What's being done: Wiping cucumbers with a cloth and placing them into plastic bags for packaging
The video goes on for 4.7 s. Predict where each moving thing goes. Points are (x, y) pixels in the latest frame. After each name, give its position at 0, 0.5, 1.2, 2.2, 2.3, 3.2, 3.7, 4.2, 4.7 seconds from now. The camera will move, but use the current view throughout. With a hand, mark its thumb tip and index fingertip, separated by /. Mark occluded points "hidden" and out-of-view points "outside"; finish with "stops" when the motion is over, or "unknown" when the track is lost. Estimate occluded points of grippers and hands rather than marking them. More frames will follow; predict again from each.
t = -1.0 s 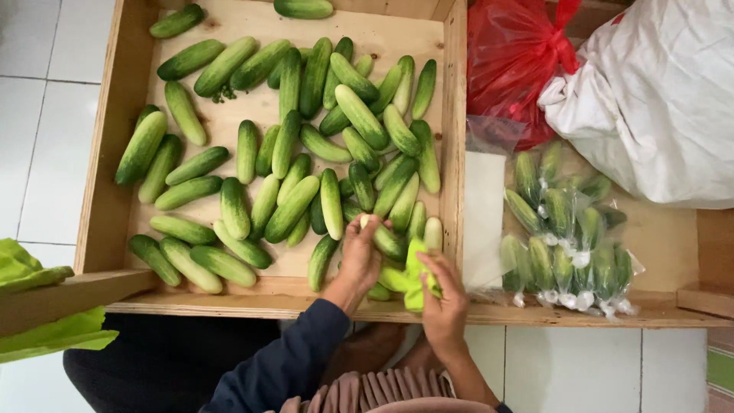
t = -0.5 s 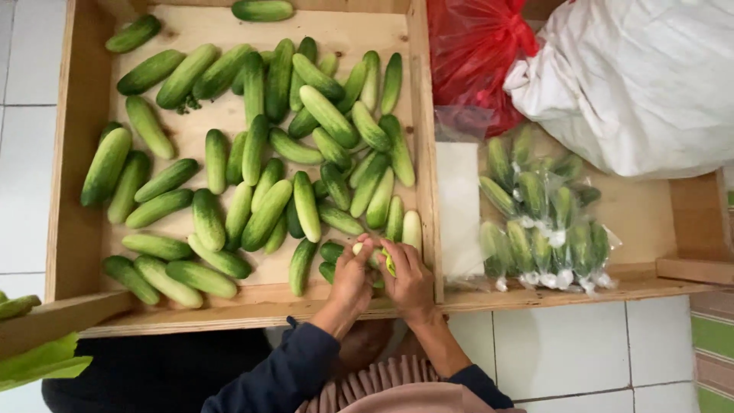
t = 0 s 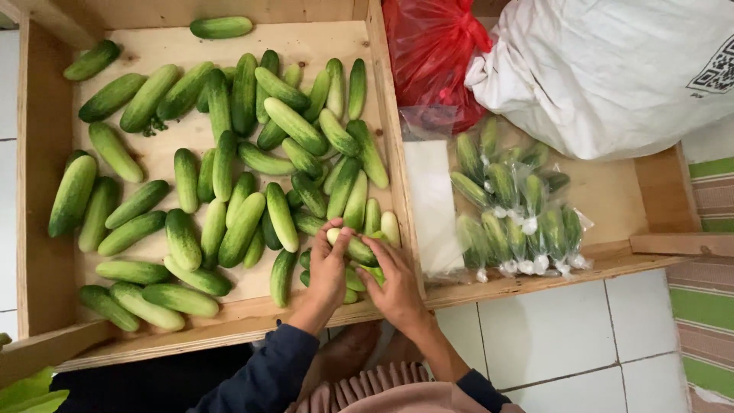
pale green cucumber: (352, 245) (487, 232) (506, 236) (298, 220) (297, 224) (327, 249) (326, 213) (290, 196) (333, 184)
clear plastic bag: hidden hidden (437, 240) (242, 262) (243, 262) (270, 269) (286, 273) (275, 280) (281, 237)
left hand: (344, 231)/(338, 222) (449, 252)/(449, 224) (432, 245)/(434, 249) (154, 270)/(214, 234) (237, 279)/(237, 239) (226, 225)/(232, 222) (278, 235)/(279, 238) (266, 237)/(278, 232) (277, 239)/(263, 240)
right hand: (356, 267)/(361, 234) (487, 249)/(503, 232) (505, 259)/(501, 250) (290, 248)/(296, 216) (288, 249)/(296, 220) (324, 271)/(327, 240) (325, 241)/(321, 202) (298, 228)/(284, 181) (340, 218)/(311, 153)

